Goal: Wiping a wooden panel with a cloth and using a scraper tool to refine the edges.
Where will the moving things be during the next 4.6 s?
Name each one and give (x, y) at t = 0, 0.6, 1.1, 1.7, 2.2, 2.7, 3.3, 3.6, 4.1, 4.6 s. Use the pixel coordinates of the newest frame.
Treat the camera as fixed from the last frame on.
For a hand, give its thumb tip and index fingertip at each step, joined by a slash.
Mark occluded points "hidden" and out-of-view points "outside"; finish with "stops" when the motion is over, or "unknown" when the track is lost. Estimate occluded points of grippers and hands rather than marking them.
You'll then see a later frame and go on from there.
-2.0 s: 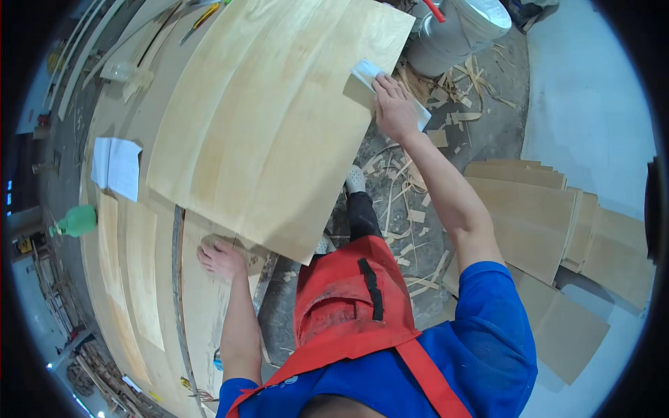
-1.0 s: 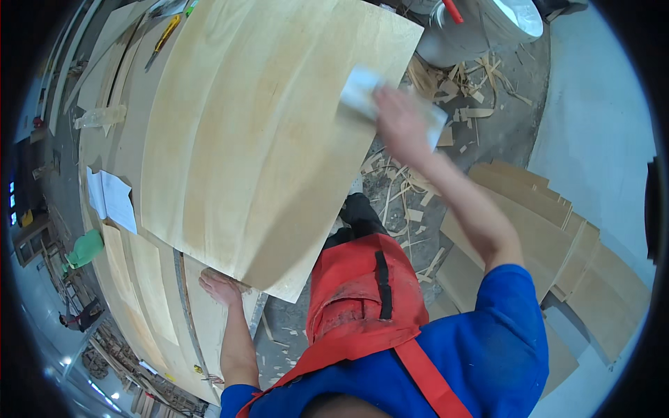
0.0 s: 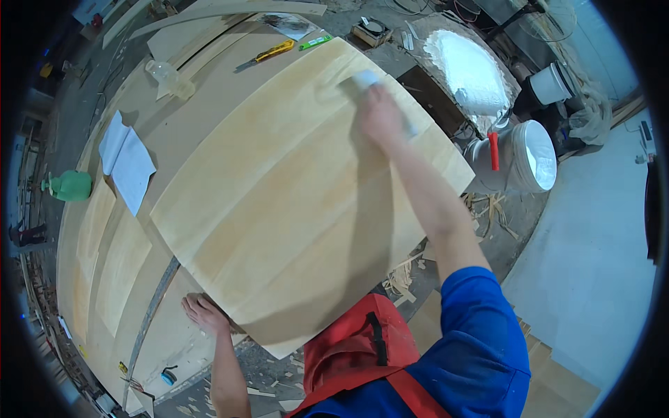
white folded wiping cloth: (383, 102) (285, 193) (248, 232) (258, 171) (243, 132) (262, 118) (357, 54) (348, 50) (227, 90) (212, 90)
right hand: (354, 115)/(358, 100) (283, 193)/(278, 175) (243, 239)/(231, 223) (234, 204)/(221, 187) (214, 172)/(205, 156) (248, 130)/(239, 115) (326, 65)/(325, 52) (332, 61)/(329, 49) (237, 79)/(222, 70) (437, 96)/(445, 93)

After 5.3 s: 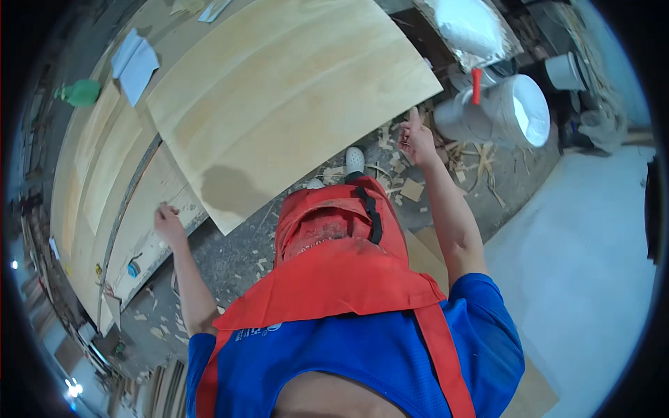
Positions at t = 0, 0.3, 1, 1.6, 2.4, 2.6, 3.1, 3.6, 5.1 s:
thin metal scraper blade: hidden hidden hidden hidden hidden hidden outside hidden (402, 222)
left hand: (167, 201)/(172, 201) (258, 241)/(261, 244) (286, 242)/(297, 254) (353, 225)/(350, 225) (402, 269)/(400, 269) (378, 251)/(378, 248) (350, 240)/(351, 246) (301, 262)/(307, 266) (311, 187)/(300, 154)
right hand: (414, 114)/(406, 132) (382, 123)/(380, 136) (423, 57)/(426, 70) outside outside outside outside (474, 162)/(476, 163) (402, 224)/(402, 226)

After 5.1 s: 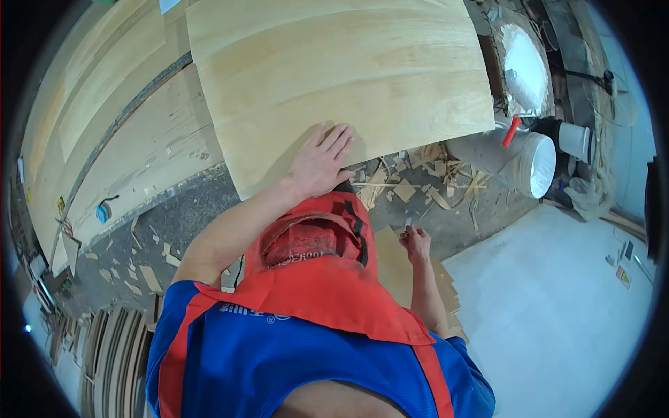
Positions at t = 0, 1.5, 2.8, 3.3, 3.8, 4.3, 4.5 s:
thin metal scraper blade: (409, 223) (421, 219) (414, 217) (414, 220) (425, 224) (434, 205) (389, 233)
left hand: (354, 172)/(353, 134) (362, 157)/(364, 126) (350, 139)/(355, 120) (362, 164)/(367, 138) (388, 217)/(390, 210) (272, 201)/(272, 194) (299, 168)/(311, 142)
right hand: (409, 225)/(407, 227) (420, 220)/(419, 224) (415, 225)/(415, 229) (415, 227)/(415, 231) (429, 219)/(428, 222) (432, 211)/(430, 215) (385, 243)/(383, 246)

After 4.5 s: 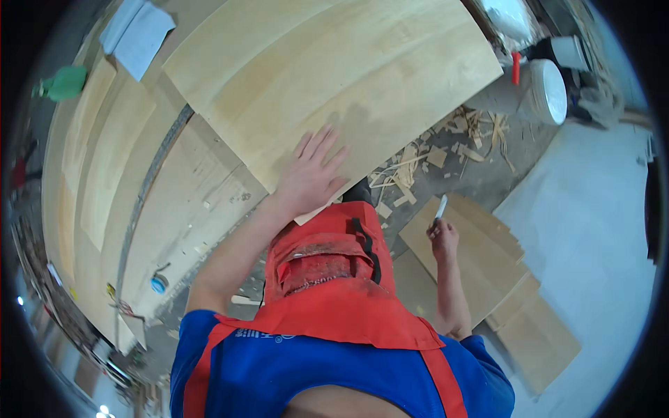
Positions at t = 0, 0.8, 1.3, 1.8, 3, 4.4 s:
thin metal scraper blade: (441, 208) (395, 247) (401, 246) (385, 255) (383, 253) (258, 42)
large veneered wooden panel: (326, 82) (326, 82) (326, 82) (326, 82) (326, 82) (301, 50)
left hand: (345, 179)/(346, 150) (376, 136)/(383, 104) unknown
right hand: (440, 219)/(439, 222) (391, 257)/(389, 259) (397, 256)/(395, 257) (381, 263)/(379, 265) (381, 260)/(379, 264) (263, 50)/(268, 45)

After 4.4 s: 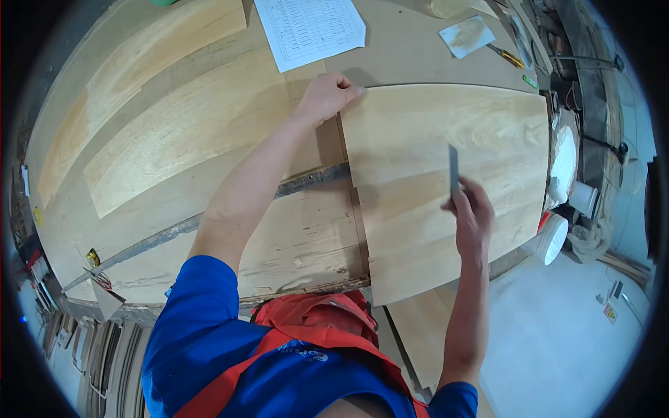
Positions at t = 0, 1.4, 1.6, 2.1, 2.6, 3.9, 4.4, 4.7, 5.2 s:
thin metal scraper blade: (454, 170) (369, 95) (368, 95) (370, 99) (368, 108) (373, 144) (377, 166) (379, 172) (382, 179)
thin veneer offcut strip: hidden hidden hidden hidden (355, 121) (356, 132) (352, 131) (351, 132) (352, 144)
left hand: (364, 91)/(350, 96) (362, 97)/(361, 95) (361, 99)/(361, 97) (355, 100)/(354, 97) (354, 115)/(345, 103) (358, 139)/(347, 124) (358, 146)/(349, 126) (357, 150)/(349, 134) (358, 164)/(351, 147)
right hand: (459, 190)/(457, 179) (381, 104)/(379, 92) (379, 105)/(377, 93) (383, 112)/(378, 98) (382, 121)/(377, 109) (390, 164)/(383, 151) (389, 183)/(384, 169) (391, 191)/(386, 177) (392, 198)/(388, 186)

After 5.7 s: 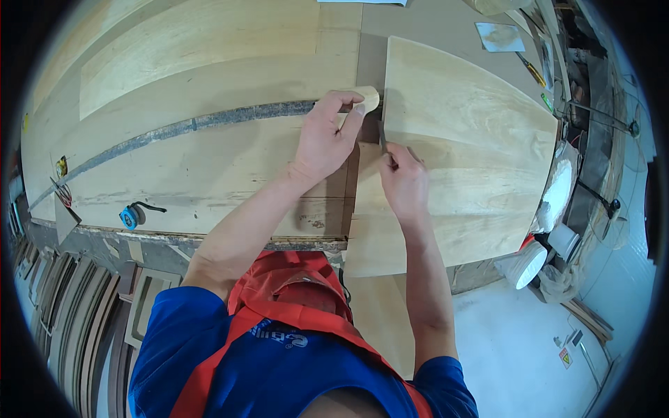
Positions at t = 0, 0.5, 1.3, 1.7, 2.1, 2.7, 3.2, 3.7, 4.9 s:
thin metal scraper blade: (383, 139) (381, 153) (385, 179) (380, 189) (373, 195) (370, 216) (375, 227) (370, 237) (364, 258)
thin veneer offcut strip: (365, 100) (324, 145) hidden hidden hidden hidden hidden hidden hidden
thin veneer offcut strip: (368, 176) (368, 176) (366, 177) (364, 176) (362, 163) (353, 169) (323, 235) hidden hidden
left hand: (360, 108)/(358, 99) (334, 158)/(329, 155) (363, 192)/(352, 176) (361, 193)/(351, 180) (357, 190)/(349, 178) (347, 189)/(340, 175) (315, 240)/(316, 232) (341, 267)/(336, 264) (353, 261)/(349, 260)
right hand: (391, 156)/(393, 146) (390, 169)/(390, 158) (386, 197)/(386, 186) (385, 206)/(386, 196) (381, 215)/(381, 206) (378, 229)/(377, 220) (378, 243)/(377, 234) (373, 253)/(374, 245) (367, 272)/(368, 266)

